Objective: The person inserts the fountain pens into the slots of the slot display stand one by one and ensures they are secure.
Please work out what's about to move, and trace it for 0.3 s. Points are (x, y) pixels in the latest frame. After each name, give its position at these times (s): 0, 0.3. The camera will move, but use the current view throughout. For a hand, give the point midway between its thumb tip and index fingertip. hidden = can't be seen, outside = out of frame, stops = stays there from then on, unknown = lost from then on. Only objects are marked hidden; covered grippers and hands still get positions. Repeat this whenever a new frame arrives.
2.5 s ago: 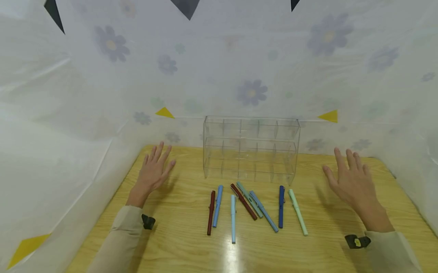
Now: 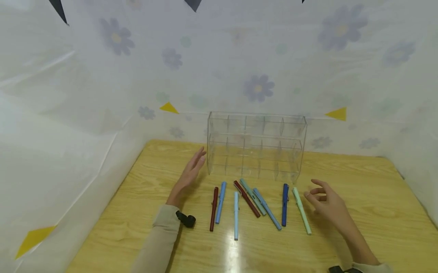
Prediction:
right hand: (309, 186) (302, 194)

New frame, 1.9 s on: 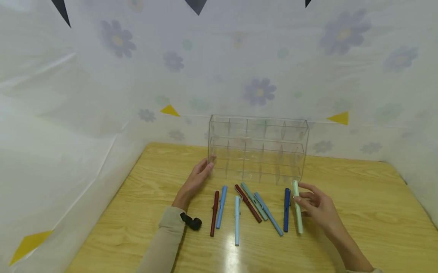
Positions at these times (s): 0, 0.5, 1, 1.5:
pale mint green fountain pen: (298, 207) (290, 196) (285, 181) (277, 159)
right hand: (298, 190) (295, 180) (291, 164) (286, 145)

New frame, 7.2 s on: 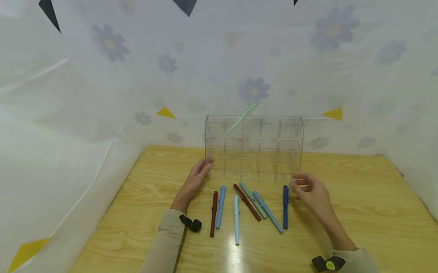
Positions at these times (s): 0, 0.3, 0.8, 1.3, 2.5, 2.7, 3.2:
dark blue fountain pen: (285, 207) (285, 207) (286, 208) (288, 208) (284, 191) (284, 182) (282, 159)
right hand: (294, 180) (290, 187) (284, 195) (284, 195) (287, 172) (288, 164) (290, 143)

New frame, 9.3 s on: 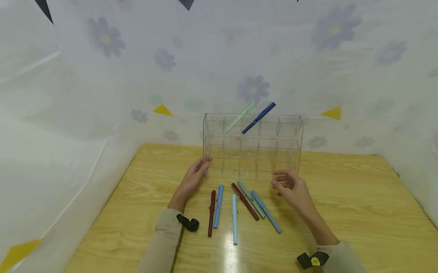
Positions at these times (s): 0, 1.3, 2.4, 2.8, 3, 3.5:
steel blue fountain pen: (266, 212) (267, 211) (272, 187) (281, 162) (286, 147) (295, 114)
right hand: (275, 178) (261, 201) (273, 169) (289, 146) (298, 133) (310, 103)

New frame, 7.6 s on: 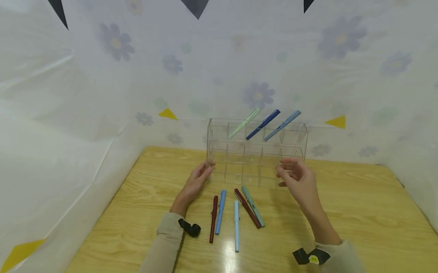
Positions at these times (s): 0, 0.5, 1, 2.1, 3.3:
gray-green fountain pen: (253, 206) (253, 206) (253, 206) (254, 205) (255, 194)

